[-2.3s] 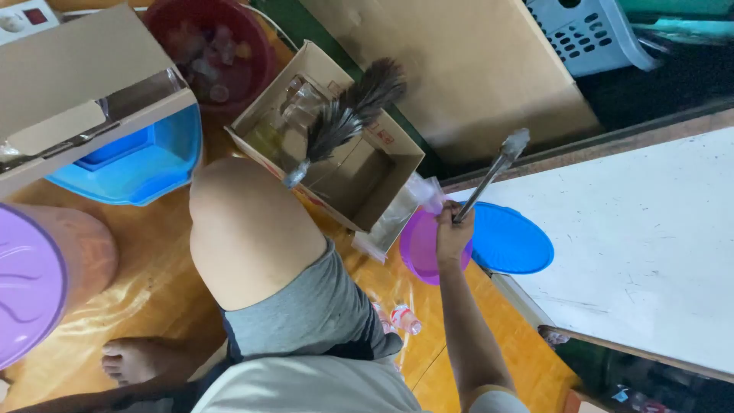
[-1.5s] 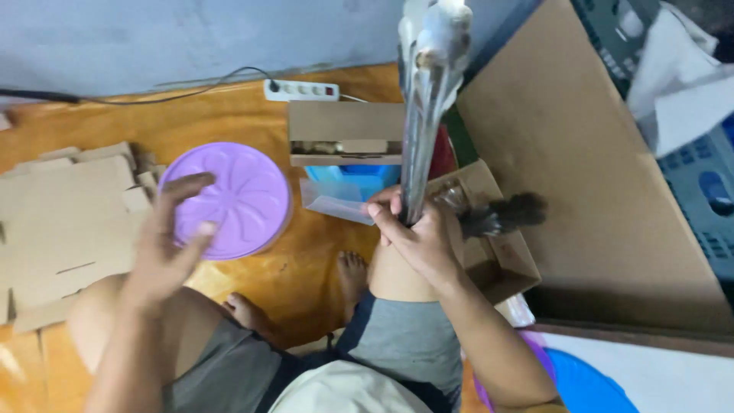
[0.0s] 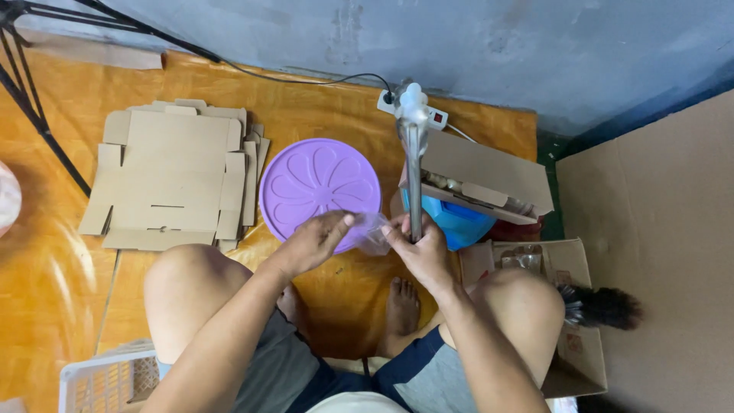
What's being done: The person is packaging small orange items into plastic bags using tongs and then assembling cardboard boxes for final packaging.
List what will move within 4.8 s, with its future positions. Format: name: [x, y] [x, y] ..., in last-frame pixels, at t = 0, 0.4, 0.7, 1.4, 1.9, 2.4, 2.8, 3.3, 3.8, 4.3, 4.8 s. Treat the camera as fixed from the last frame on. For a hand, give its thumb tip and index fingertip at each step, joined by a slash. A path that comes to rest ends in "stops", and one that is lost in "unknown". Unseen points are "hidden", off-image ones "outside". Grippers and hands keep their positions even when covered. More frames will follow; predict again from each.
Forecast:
metal tongs: [414, 161] [470, 155] [495, 158] [525, 162] [517, 162] [512, 162] [500, 165] [469, 161] [389, 158] [374, 161] [373, 161]
small clear plastic bag: [370, 233] [398, 216] [407, 214] [419, 210] [414, 213] [413, 214] [400, 214] [384, 209] [362, 223] [363, 213] [357, 217]
round purple lid with flower pattern: [320, 193] [321, 196] [321, 195] [371, 211] [384, 225] [386, 209] [373, 206] stops
left hand: [351, 216]/[356, 221] [271, 210]/[259, 204] [267, 205]/[255, 203] [352, 213]/[338, 219] [392, 238]/[376, 236] [382, 235]/[369, 231] [364, 207]/[352, 175] [356, 199]/[343, 181] [362, 208]/[357, 205] [359, 211]/[360, 193] [344, 206]/[350, 190]
right hand: [386, 229]/[404, 232] [418, 219]/[431, 227] [429, 217]/[444, 230] [442, 215]/[460, 230] [435, 216]/[452, 232] [437, 216]/[452, 231] [426, 219]/[444, 231] [409, 217]/[428, 226] [364, 219]/[378, 228] [373, 216]/[383, 223] [364, 217]/[376, 215]

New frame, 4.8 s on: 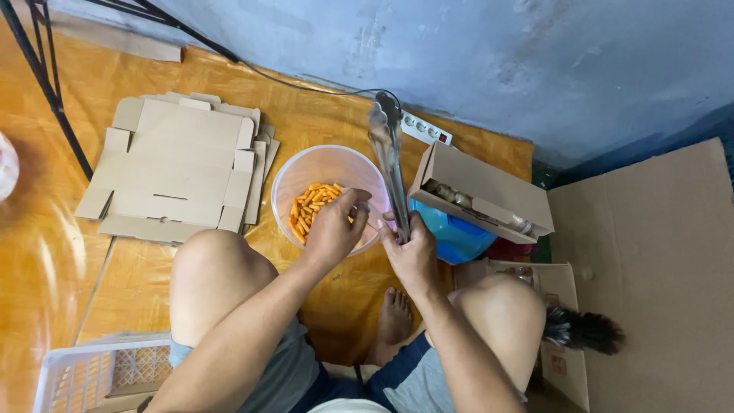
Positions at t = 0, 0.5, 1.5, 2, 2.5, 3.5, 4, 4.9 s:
metal tongs: [393, 170] [358, 219] [377, 195] [352, 210] [368, 215] [396, 237] [381, 229] [360, 219]
small clear plastic bag: [373, 221] [302, 168] [354, 148] [312, 180] [326, 188] [321, 201] [324, 158] [336, 146]
left hand: [361, 209]/[368, 195] [286, 157]/[285, 144] [337, 191]/[314, 156] [282, 156]/[307, 143] [338, 189]/[283, 124] [321, 218]/[318, 186] [347, 188]/[327, 137] [356, 176]/[329, 130]
right hand: [380, 222]/[390, 221] [383, 261]/[388, 243] [392, 240]/[401, 224] [376, 252]/[384, 233] [392, 252]/[396, 232] [424, 278]/[432, 251] [413, 266]/[420, 240] [380, 232]/[387, 229]

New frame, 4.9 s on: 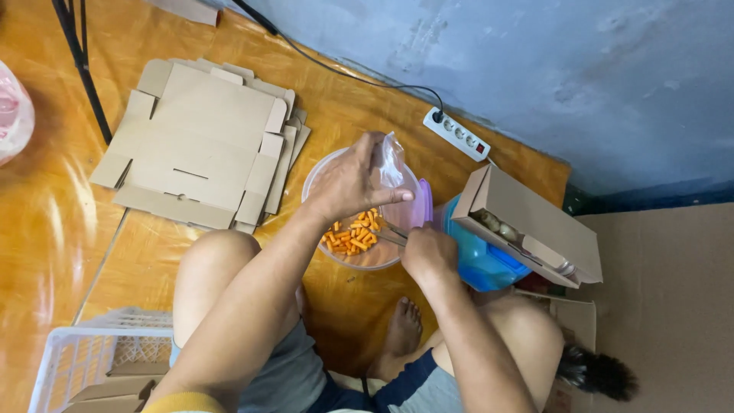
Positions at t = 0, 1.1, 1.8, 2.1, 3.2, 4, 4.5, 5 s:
metal tongs: [392, 232] [381, 231] [374, 227] [382, 230] [461, 246] [455, 230] stops
small clear plastic bag: [391, 162] [382, 165] [379, 165] [367, 162] [356, 167] [367, 181] stops
orange snack stick: hidden hidden hidden hidden [388, 188] [386, 179] [356, 192] [355, 193]
left hand: [410, 199]/[385, 141] [398, 194]/[380, 136] [388, 192]/[382, 137] [372, 184]/[373, 132] [364, 190]/[360, 140] [387, 209]/[383, 159] [378, 208]/[380, 156] [376, 206]/[376, 155]
right hand: [412, 249]/[418, 246] [392, 241]/[403, 239] [388, 238]/[392, 233] [392, 242]/[399, 236] [499, 286]/[495, 264] [510, 281]/[503, 261] [500, 283]/[499, 255] [489, 281]/[490, 251]

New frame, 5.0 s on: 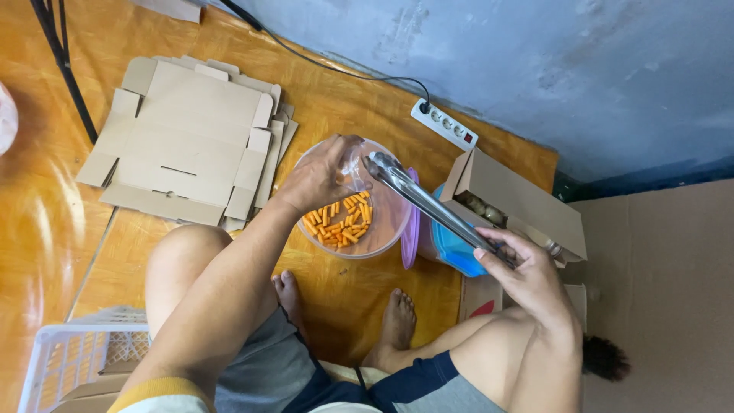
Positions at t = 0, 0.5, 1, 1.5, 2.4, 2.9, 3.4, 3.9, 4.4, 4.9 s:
metal tongs: [436, 209] [428, 212] [424, 215] [419, 216] [364, 212] [377, 207] [423, 196] [409, 216] [393, 215] [372, 202]
small clear plastic bag: [353, 168] [354, 172] [350, 174] [349, 175] [338, 162] [338, 166] [339, 167] [340, 170] [335, 163] [341, 169]
left hand: [364, 191]/[362, 140] [371, 190]/[364, 149] [362, 173]/[360, 157] [349, 163]/[351, 159] [331, 150]/[328, 143] [331, 151]/[326, 150] [332, 155]/[326, 154] [333, 153]/[327, 152] [327, 146]/[321, 146] [329, 152]/[323, 152]
right hand: [476, 259]/[476, 230] [461, 251]/[461, 231] [456, 255]/[455, 234] [450, 254]/[451, 234] [375, 232]/[381, 222] [389, 228]/[397, 221] [449, 240]/[454, 219] [439, 256]/[440, 231] [408, 241]/[415, 224] [386, 213]/[388, 207]

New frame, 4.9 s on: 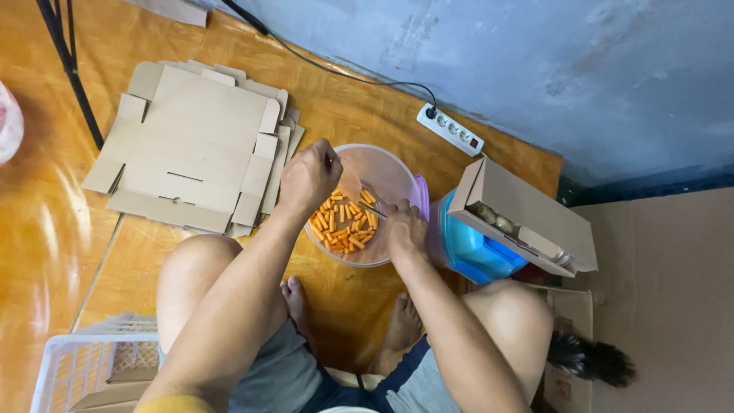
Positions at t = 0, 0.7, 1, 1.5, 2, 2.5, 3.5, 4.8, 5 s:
metal tongs: [378, 211] [374, 215] [394, 220] [419, 227] [420, 230] [420, 227] [431, 224] [383, 214] [381, 211]
orange snack stick: hidden hidden [361, 202] [358, 171] [355, 184] [358, 180] hidden hidden hidden
right hand: [393, 223]/[394, 216] [392, 227]/[391, 224] [411, 243]/[415, 229] [455, 266]/[454, 243] [455, 271]/[453, 248] [454, 268]/[454, 243] [459, 266]/[462, 239] [401, 226]/[401, 226] [397, 226]/[398, 225]

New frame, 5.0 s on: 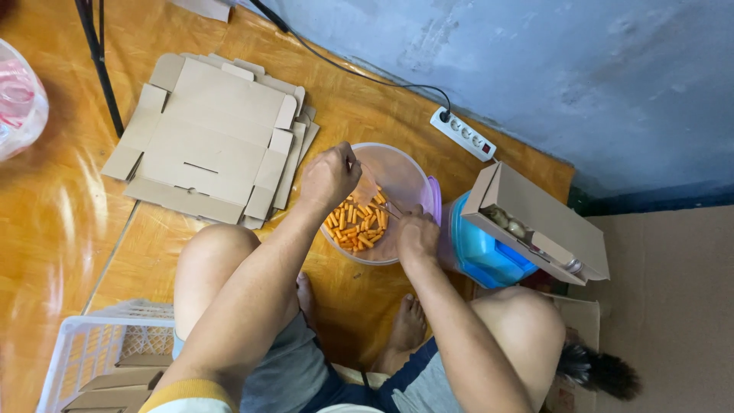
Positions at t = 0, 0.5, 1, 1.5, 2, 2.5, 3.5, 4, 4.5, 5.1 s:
metal tongs: [393, 211] [408, 214] [441, 220] [437, 231] [436, 225] [393, 225] [391, 221] [387, 217] [414, 213] [439, 222]
small clear plastic bag: [365, 182] [361, 180] [359, 181] [359, 186] [361, 165] [361, 180] stops
orange snack stick: hidden [378, 186] [369, 164] [360, 184] hidden hidden hidden hidden hidden hidden
orange snack stick: hidden hidden hidden hidden hidden hidden hidden hidden [385, 189] [368, 171]
right hand: [409, 226]/[410, 225] [422, 238]/[430, 223] [471, 262]/[473, 239] [473, 270]/[470, 244] [460, 259]/[466, 238] [413, 244]/[414, 237] [408, 235]/[410, 228] [399, 242]/[405, 232] [431, 240]/[438, 226] [476, 261]/[471, 235]

